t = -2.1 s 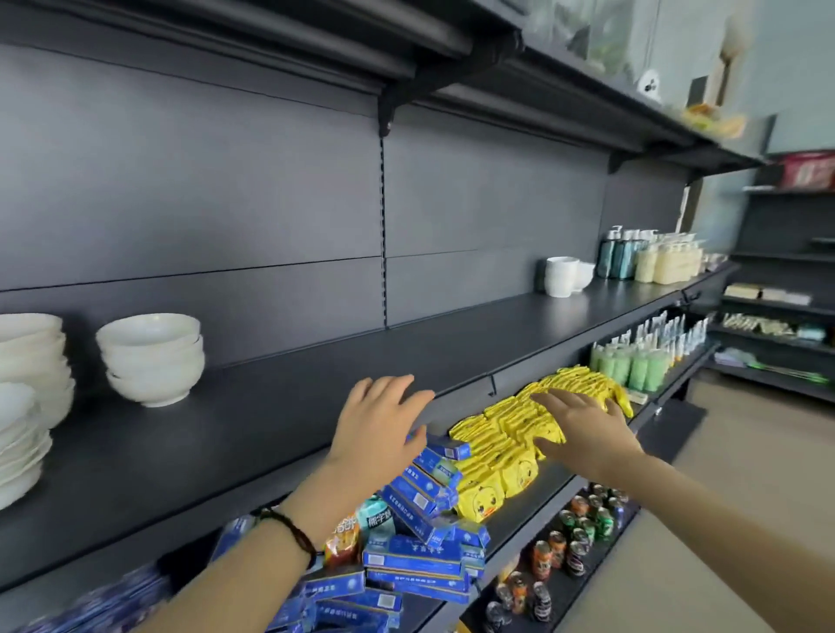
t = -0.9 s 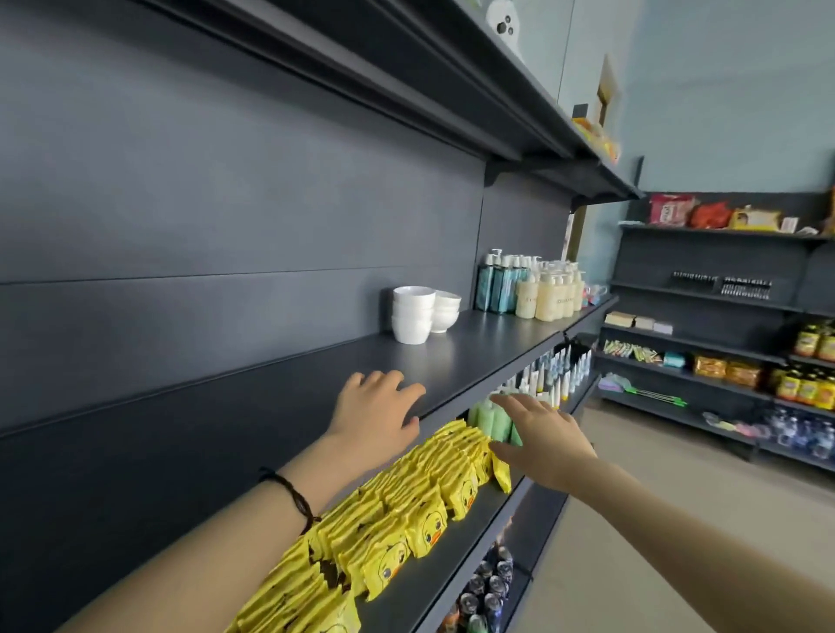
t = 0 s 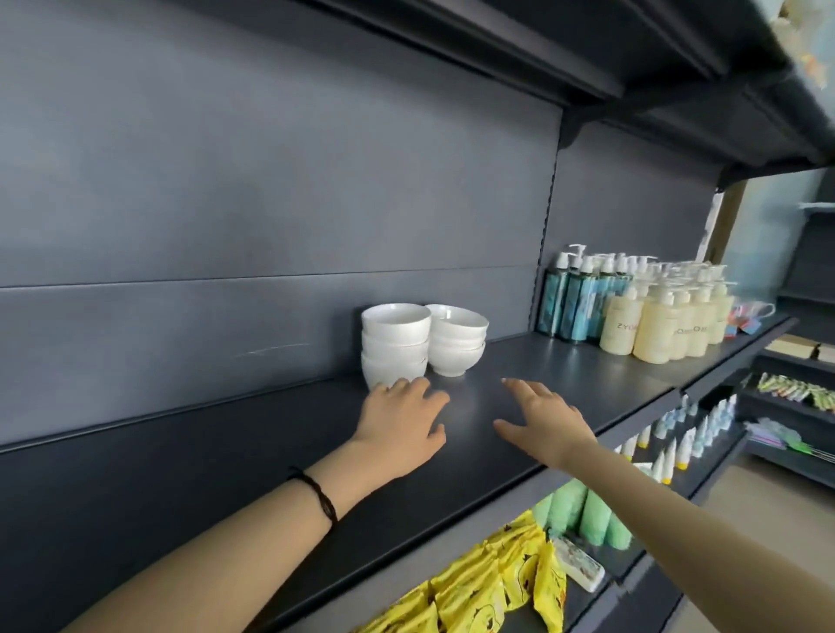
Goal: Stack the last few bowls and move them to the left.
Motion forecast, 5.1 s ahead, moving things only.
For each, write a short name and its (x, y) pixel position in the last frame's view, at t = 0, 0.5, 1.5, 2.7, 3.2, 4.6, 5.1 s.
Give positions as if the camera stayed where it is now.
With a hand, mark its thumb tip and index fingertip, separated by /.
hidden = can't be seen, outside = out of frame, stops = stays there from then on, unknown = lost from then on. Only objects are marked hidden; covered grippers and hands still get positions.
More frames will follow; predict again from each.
stack of wide white bowls: (457, 339) (457, 339) (462, 336) (474, 336) (507, 301) hidden hidden
left hand: (443, 416)/(441, 393) (476, 379)/(446, 339) (475, 330)/(442, 320) (488, 358)/(440, 307) (522, 328)/(469, 265) unknown
right hand: (495, 418)/(504, 375) (496, 371)/(507, 342) (482, 304)/(465, 309) (489, 348)/(467, 303) (542, 307)/(498, 262) unknown

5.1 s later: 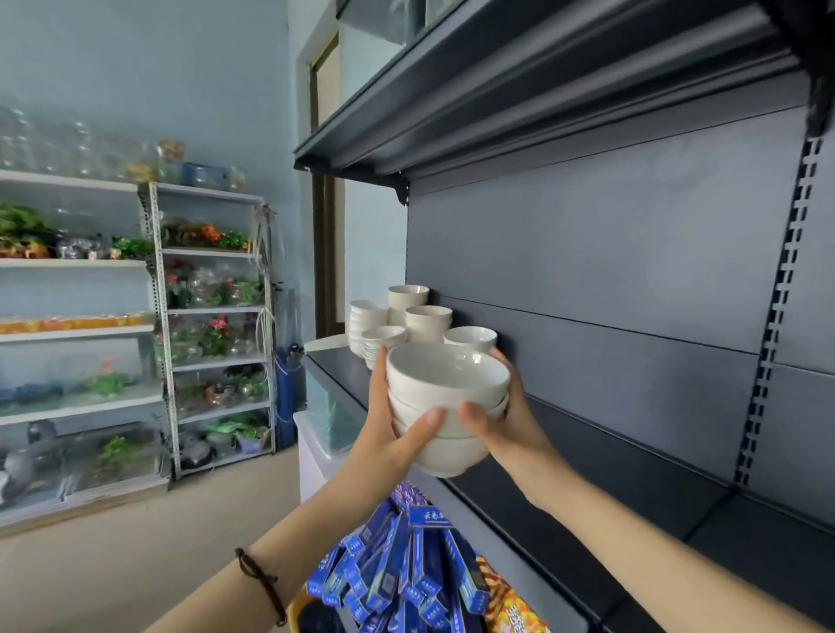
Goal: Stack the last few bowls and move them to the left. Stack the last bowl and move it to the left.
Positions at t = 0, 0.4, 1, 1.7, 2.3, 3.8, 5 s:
stack of wide white bowls: (447, 406) (417, 390) (409, 369) (416, 356) stops
left hand: (441, 407)/(390, 339) (402, 383)/(389, 349) (396, 366)/(397, 339) (402, 362)/(405, 338) (395, 368)/(384, 364) outside unknown
right hand: (460, 416)/(477, 346) (409, 386)/(432, 360) (397, 363)/(426, 349) (392, 356)/(437, 336) (429, 375)/(441, 365) unknown

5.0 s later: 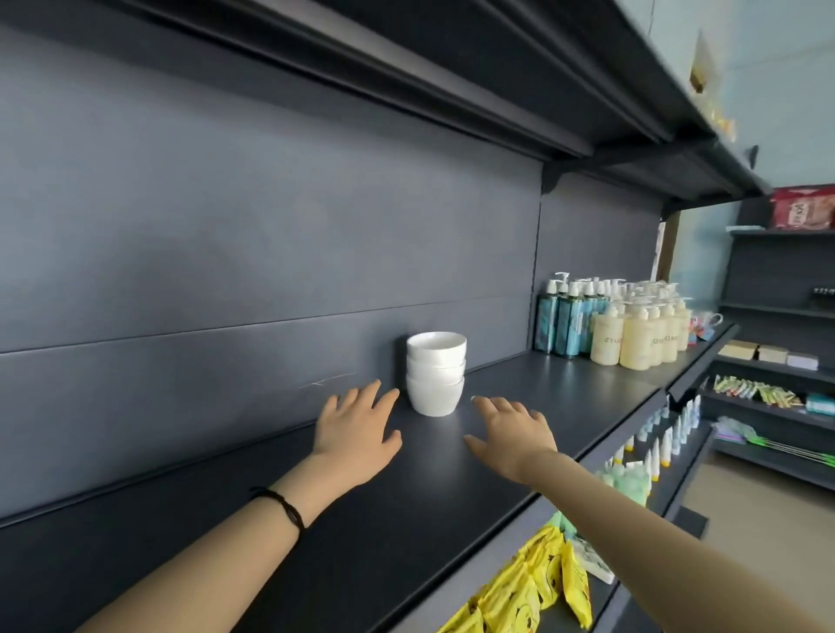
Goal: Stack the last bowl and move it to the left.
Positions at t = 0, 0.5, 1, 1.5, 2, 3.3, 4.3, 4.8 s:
stack of narrow white bowls: (436, 373) (436, 373) (437, 370) (445, 371) (449, 355) hidden hidden hidden
left hand: (399, 422)/(395, 379) (432, 348)/(401, 335) (416, 344)/(412, 351) (449, 356)/(417, 345) (451, 333)/(418, 322) unknown
right hand: (464, 432)/(473, 395) (462, 353)/(484, 333) (465, 337)/(434, 347) (469, 337)/(438, 344) (481, 317)/(444, 325) unknown

